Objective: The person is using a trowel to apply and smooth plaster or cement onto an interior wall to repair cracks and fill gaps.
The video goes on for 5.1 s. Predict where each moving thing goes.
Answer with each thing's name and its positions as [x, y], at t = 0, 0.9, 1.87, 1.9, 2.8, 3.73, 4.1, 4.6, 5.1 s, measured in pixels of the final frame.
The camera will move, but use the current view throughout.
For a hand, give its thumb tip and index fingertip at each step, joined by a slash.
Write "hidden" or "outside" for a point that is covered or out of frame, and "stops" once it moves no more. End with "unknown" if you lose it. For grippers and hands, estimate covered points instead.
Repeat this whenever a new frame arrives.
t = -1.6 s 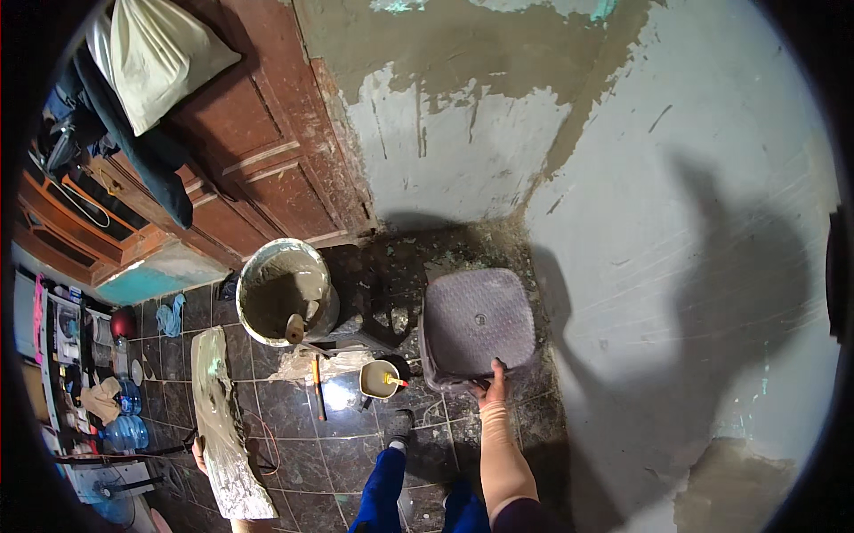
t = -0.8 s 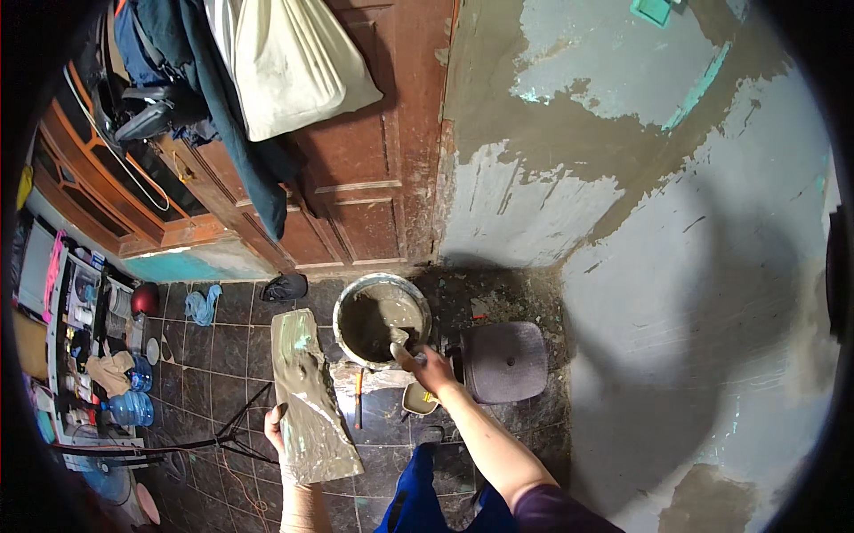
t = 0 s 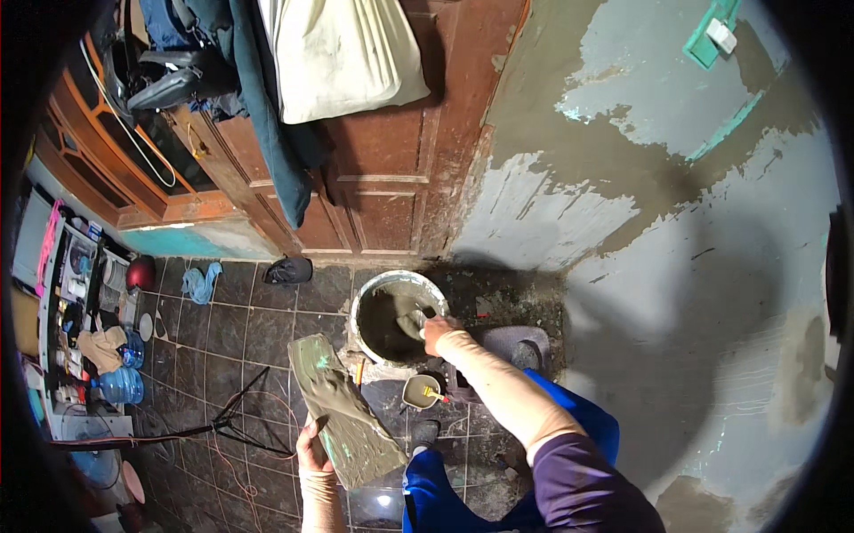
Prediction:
rectangular plastering float: [342, 414] [359, 405] [376, 358] [373, 359] [347, 361] [369, 361] [380, 352] [438, 281] [443, 253]
pointed metal trowel: [419, 321] [404, 339] [443, 306] [440, 303] [452, 331] [435, 345] [432, 330] [574, 223] [559, 218]
left hand: [313, 427]/[322, 396] [334, 417]/[341, 387] [334, 354]/[355, 346] [332, 355]/[353, 347] [305, 353]/[337, 336] [326, 363]/[355, 348] [334, 337]/[366, 324] [381, 277]/[426, 257] [387, 250]/[429, 213]
right hand: [431, 337]/[431, 333] [418, 353]/[418, 350] [498, 381]/[502, 345] [496, 381]/[498, 345] [500, 400]/[499, 372] [471, 407]/[473, 370] [490, 405]/[488, 369] [620, 350]/[600, 302] [630, 287]/[597, 261]

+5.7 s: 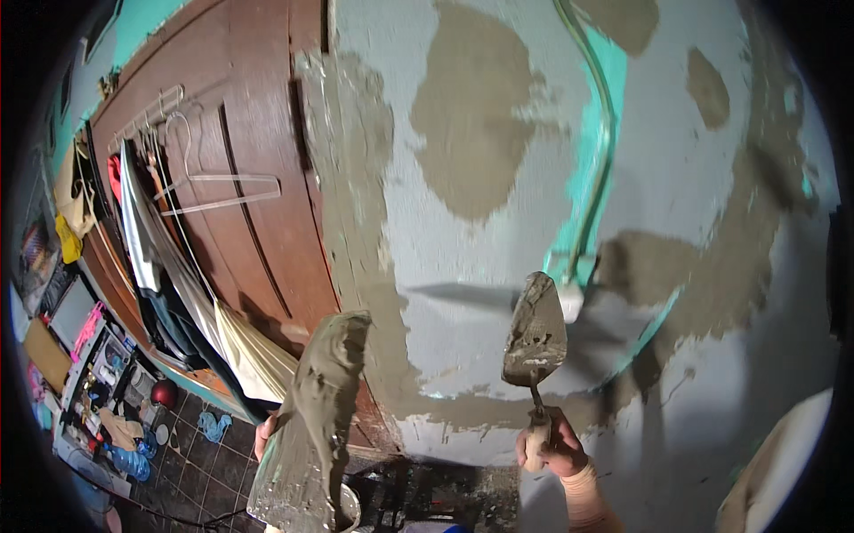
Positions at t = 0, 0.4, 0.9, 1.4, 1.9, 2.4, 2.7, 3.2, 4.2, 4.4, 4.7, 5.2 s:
rectangular plastering float: [315, 426] [298, 272] [263, 142] [271, 155] [280, 126] [271, 98] [279, 108] [278, 104] [252, 130] [243, 128] [252, 114] [251, 87]
pointed metal trowel: [535, 360] [546, 238] [528, 204] [412, 30] [402, 71] [401, 44] outside outside [407, 18] [370, 11] [367, 50] [402, 69]
left hand: [264, 408]/[297, 390] [217, 263]/[259, 240] [199, 142]/[211, 128] [220, 152]/[236, 134] [237, 124]/[238, 115] [225, 99]/[235, 80] [236, 108]/[245, 91] [236, 101]/[243, 87] [216, 115]/[230, 100] [212, 112]/[224, 90] [209, 109]/[228, 90] [201, 91]/[222, 72]
right hand: [538, 452]/[533, 413] [576, 340]/[567, 313] [593, 329]/[586, 291] [552, 93]/[509, 30] [522, 116]/[484, 83] [487, 67]/[466, 54] outside outside [469, 86]/[479, 54] [527, 66]/[488, 0] [631, 111]/[530, 28] [503, 120]/[482, 97]

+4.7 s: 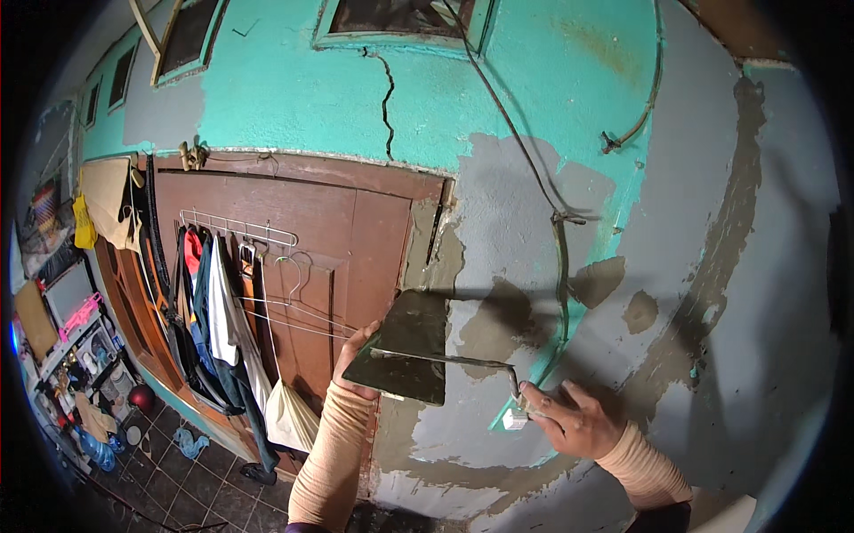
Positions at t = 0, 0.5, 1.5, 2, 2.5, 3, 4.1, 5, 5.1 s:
rectangular plastering float: [404, 349] [399, 327] [405, 304] [388, 280] [390, 301] [388, 395] [357, 443] [391, 446] [387, 447]
pointed metal trowel: [474, 365] [462, 297] [488, 224] [472, 225] [478, 237] [475, 243] [436, 357] [442, 302] [446, 296]
left hand: [368, 326]/[383, 320] [357, 305]/[375, 301] [371, 279]/[407, 281] [374, 259]/[415, 269] [356, 278]/[389, 283] [355, 379]/[365, 376] [328, 433]/[342, 434] [360, 437]/[372, 437] [358, 438]/[371, 438]
right hand: [538, 414]/[523, 395] [507, 347]/[500, 329] [508, 280]/[512, 257] [500, 277]/[503, 253] [506, 287]/[509, 261] [502, 302]/[507, 284] [451, 409]/[455, 387] [472, 356]/[473, 331] [474, 351]/[476, 325]

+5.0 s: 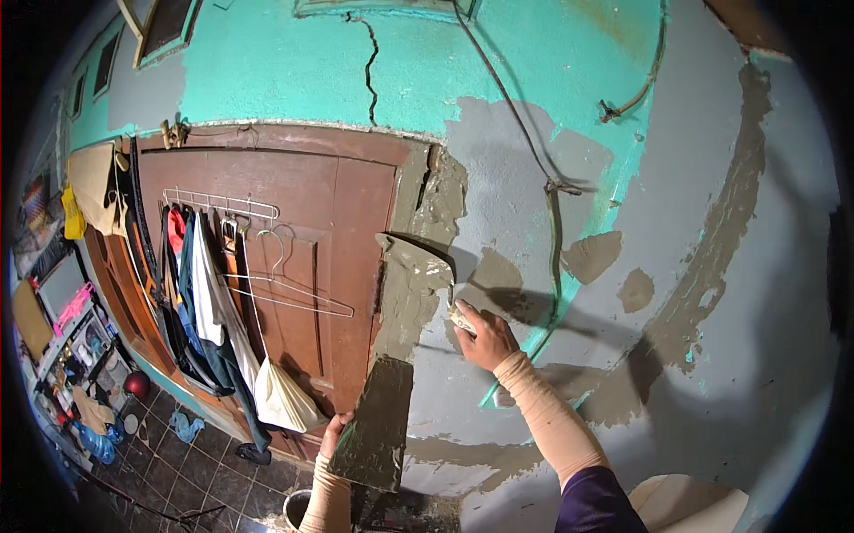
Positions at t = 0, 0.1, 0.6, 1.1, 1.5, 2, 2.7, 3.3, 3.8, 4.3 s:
rectangular plastering float: [378, 425] [374, 427] [370, 431] [368, 431] [365, 433] [369, 431] [368, 432] [365, 437] [370, 439] [357, 441]
pointed metal trowel: [430, 274] [433, 268] [468, 193] [456, 189] [478, 186] [465, 212] [475, 270] [478, 247] [466, 167] [506, 209]
left hand: [347, 416]/[358, 416] [344, 418]/[357, 417] [335, 420]/[353, 420] [336, 421]/[351, 420] [330, 424]/[346, 422] [333, 420]/[349, 419] [339, 424]/[352, 423] [337, 430]/[356, 426] [335, 433]/[356, 429] [324, 433]/[339, 430]
right hand: [460, 332]/[462, 305] [463, 326]/[465, 299] [485, 259]/[494, 234] [464, 262]/[475, 238] [488, 260]/[496, 242] [487, 275]/[493, 252] [499, 330]/[505, 304] [527, 285]/[517, 258] [502, 221]/[505, 196] [510, 277]/[522, 256]

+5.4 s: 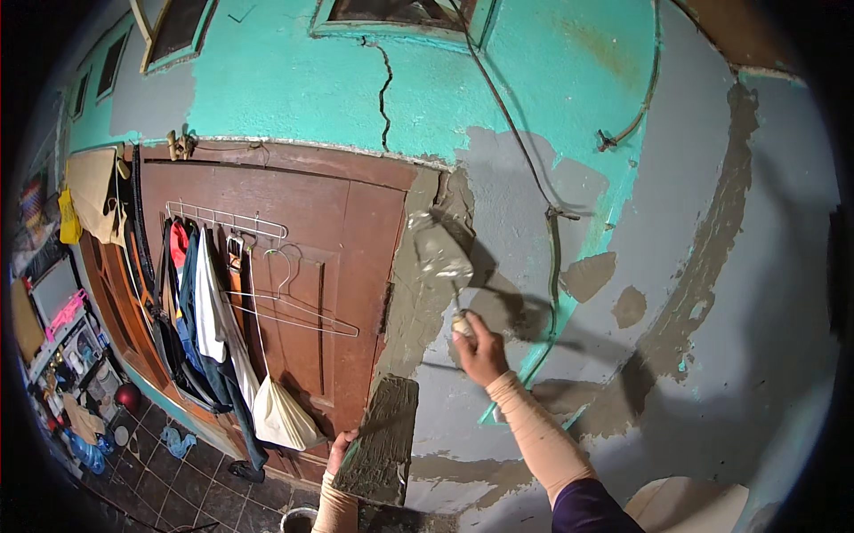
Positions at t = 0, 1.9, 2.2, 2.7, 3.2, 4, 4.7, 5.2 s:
rectangular plastering float: [380, 441] [384, 449] [386, 449] [383, 453] [381, 454] [385, 421] [390, 382] [396, 402]
pointed metal trowel: [447, 265] [512, 239] [478, 252] [479, 201] [494, 208] [507, 250] [480, 356] [434, 378]
right hand: [458, 334]/[466, 314] [518, 297]/[526, 276] [491, 318]/[500, 297] [489, 281]/[499, 261] [497, 274]/[506, 259] [526, 303]/[534, 286] [484, 391]/[496, 364] [472, 420]/[468, 397]

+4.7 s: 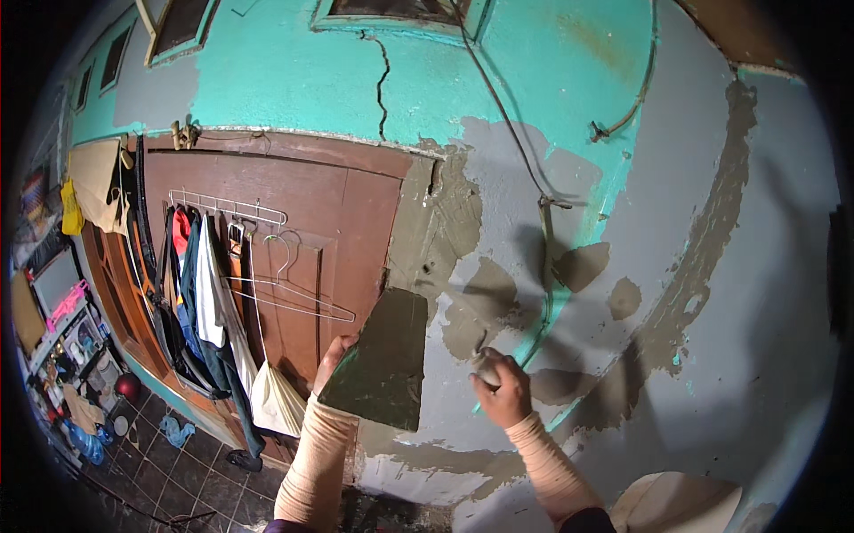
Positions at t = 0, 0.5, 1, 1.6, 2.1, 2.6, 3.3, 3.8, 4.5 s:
rectangular plastering float: [383, 364] [388, 384] [374, 359] [394, 379] [371, 341] [364, 309] [392, 260] [395, 242] [397, 234]
pointed metal trowel: [472, 341] [427, 362] [501, 374] [433, 355] [510, 350] [470, 373] [479, 251] [472, 207] [488, 198]
left hand: [355, 350]/[362, 343] [366, 358]/[370, 353] [334, 342]/[341, 344] [358, 347]/[369, 338] [334, 322]/[343, 322] [327, 301]/[334, 286] [351, 236]/[362, 235] [350, 216]/[362, 212] [355, 211]/[368, 202]
right hand: [476, 376]/[488, 350] [464, 406]/[460, 382] [527, 416]/[528, 396] [499, 382]/[485, 378] [549, 407]/[546, 388] [553, 404]/[541, 393] [541, 304]/[527, 280] [511, 258]/[501, 236] [509, 257]/[511, 242]

